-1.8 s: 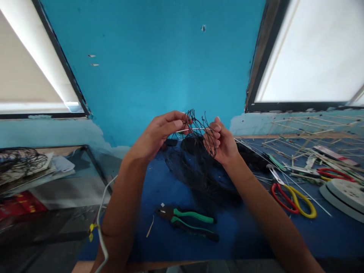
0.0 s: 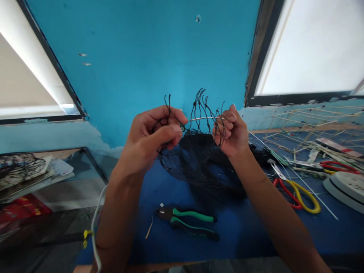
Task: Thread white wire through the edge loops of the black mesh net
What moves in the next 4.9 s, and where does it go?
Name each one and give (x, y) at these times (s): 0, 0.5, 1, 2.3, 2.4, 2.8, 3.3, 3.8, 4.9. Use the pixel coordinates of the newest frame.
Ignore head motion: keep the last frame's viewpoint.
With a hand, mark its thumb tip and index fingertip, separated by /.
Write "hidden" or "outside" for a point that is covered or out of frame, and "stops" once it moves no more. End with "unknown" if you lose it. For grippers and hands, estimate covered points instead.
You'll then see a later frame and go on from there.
black mesh net: (198, 158) (201, 159) (204, 156) (203, 158) (204, 160) (208, 163) (207, 161) stops
white wire: (256, 136) (257, 138) (262, 136) (263, 133) (263, 131) (279, 127) (284, 128) (282, 130) (280, 131)
left hand: (185, 127)/(186, 124) (194, 127)/(192, 125) (186, 119)/(185, 125) (192, 119)/(194, 124) (197, 127)/(197, 132) (194, 129)/(196, 132) (184, 147)/(188, 101) (185, 143)/(193, 115) (191, 128)/(188, 129)
right hand: (231, 100)/(232, 122) (230, 102)/(233, 123) (238, 99)/(239, 120) (239, 97)/(236, 122) (241, 97)/(237, 124) (252, 94)/(244, 125) (258, 92)/(252, 120) (253, 92)/(250, 118) (255, 92)/(247, 119)

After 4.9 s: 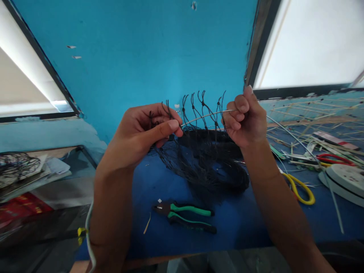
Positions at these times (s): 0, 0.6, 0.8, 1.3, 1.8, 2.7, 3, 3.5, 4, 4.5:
white wire: (276, 123) (274, 122) (275, 122) (280, 121) (282, 121) (273, 125) (267, 125) stops
left hand: (183, 122)/(181, 124) (186, 129)/(184, 125) (186, 128)/(183, 126) (182, 137)/(180, 129) (182, 130)/(181, 127) (174, 120)/(174, 119) (168, 117)/(172, 118) (172, 121)/(171, 121) (173, 115)/(165, 121) (173, 113)/(167, 121)
right hand: (251, 82)/(244, 112) (246, 84)/(243, 112) (248, 84)/(244, 113) (253, 79)/(249, 108) (256, 79)/(247, 105) (244, 84)/(239, 112) (240, 82)/(235, 113) (245, 81)/(232, 113) (244, 79)/(237, 112) (245, 81)/(236, 111)

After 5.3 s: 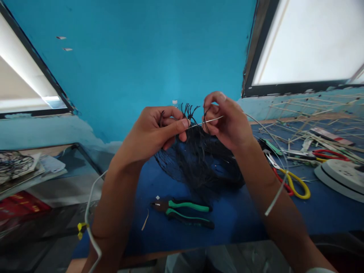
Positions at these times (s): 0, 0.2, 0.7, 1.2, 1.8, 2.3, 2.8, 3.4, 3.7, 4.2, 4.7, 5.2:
black mesh net: (197, 158) (197, 160) (197, 158) (196, 159) (200, 155) (202, 154) (204, 153) (202, 157) (200, 158) (198, 161) (199, 161) (203, 157)
white wire: (259, 123) (255, 114) (251, 116) (248, 124) (273, 135) (275, 114) (276, 119) (264, 118) (259, 114) (254, 125) (256, 120) (265, 115)
left hand: (194, 125)/(185, 129) (196, 125)/(188, 127) (188, 115)/(190, 115) (194, 124)/(185, 119) (174, 122)/(172, 119) (181, 125)/(178, 123) (176, 119)/(174, 116) (180, 116)/(176, 103) (181, 122)/(176, 110) (182, 121)/(180, 108) (159, 93)/(172, 89) (168, 103)/(173, 86)
right hand: (218, 91)/(207, 107) (202, 104)/(184, 109) (201, 111)/(201, 109) (201, 107)/(197, 111) (221, 93)/(223, 98) (225, 92)/(228, 95) (228, 89)/(231, 91) (214, 101)/(216, 102) (205, 110)/(207, 109) (199, 110)/(183, 118) (202, 103)/(192, 106) (220, 94)/(208, 99)

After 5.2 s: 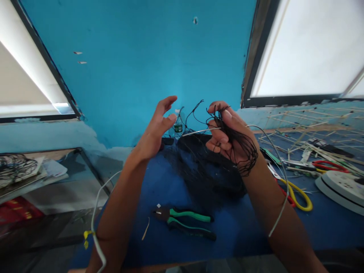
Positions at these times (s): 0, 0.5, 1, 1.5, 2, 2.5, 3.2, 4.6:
white wire: (262, 130) (264, 130) (279, 126) (263, 130) (254, 132) (253, 139) (255, 131) (274, 113)
left hand: (175, 115)/(180, 100) (178, 143)/(177, 122) (177, 136)/(173, 131) (184, 143)/(180, 125) (194, 136)/(189, 135) (196, 137)/(189, 131) (196, 132)/(190, 125) (189, 127)/(187, 132)
right hand: (221, 110)/(211, 113) (229, 107)/(220, 111) (239, 101)/(230, 103) (216, 108)/(212, 111) (207, 115)/(202, 118) (203, 123)/(192, 129) (196, 127)/(197, 135) (210, 119)/(213, 130)

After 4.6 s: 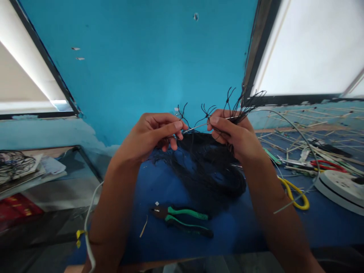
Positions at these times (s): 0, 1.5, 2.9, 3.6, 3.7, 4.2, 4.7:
white wire: (273, 111) (243, 132) (255, 129) (265, 124) (266, 124) (268, 125) (260, 129)
left hand: (187, 125)/(185, 130) (196, 134)/(186, 126) (169, 118)/(183, 120) (187, 140)/(187, 137) (189, 135)/(187, 135) (191, 129)/(187, 129) (187, 133)/(184, 131)
right hand: (209, 117)/(212, 128) (192, 128)/(187, 127) (202, 120)/(205, 130) (219, 111)/(225, 122) (222, 111)/(227, 123) (217, 120)/(221, 130) (211, 125)/(215, 135)

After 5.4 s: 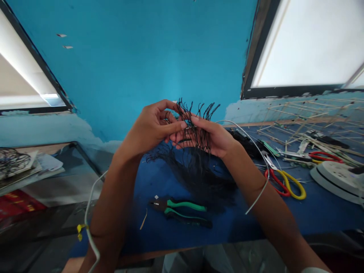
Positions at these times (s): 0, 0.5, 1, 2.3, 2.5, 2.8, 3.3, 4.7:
black mesh net: (198, 163) (202, 160) (205, 160) (209, 155) (209, 155) (208, 155) (210, 155) (205, 158)
white wire: (242, 130) (244, 129) (246, 125) (266, 120) (267, 120) (264, 120) (268, 128) (253, 118)
left hand: (191, 127)/(184, 115) (184, 121)/(179, 108) (183, 110)/(185, 106) (176, 119)/(170, 115) (169, 110)/(160, 105) (171, 110)/(162, 107) (174, 130)/(176, 114) (181, 119)/(178, 123)
right hand: (189, 117)/(179, 123) (200, 122)/(196, 123) (196, 116)/(194, 119) (239, 72)/(231, 100) (232, 79)/(229, 105) (228, 81)/(229, 107) (241, 76)/(238, 103) (210, 90)/(214, 113)

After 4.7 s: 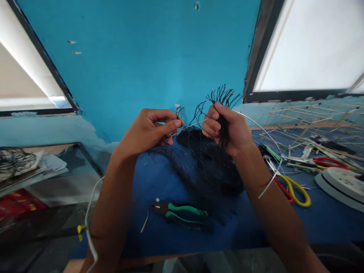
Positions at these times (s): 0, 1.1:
white wire: (256, 124) (238, 138)
right hand: (213, 95)/(217, 118) (190, 120)/(187, 126)

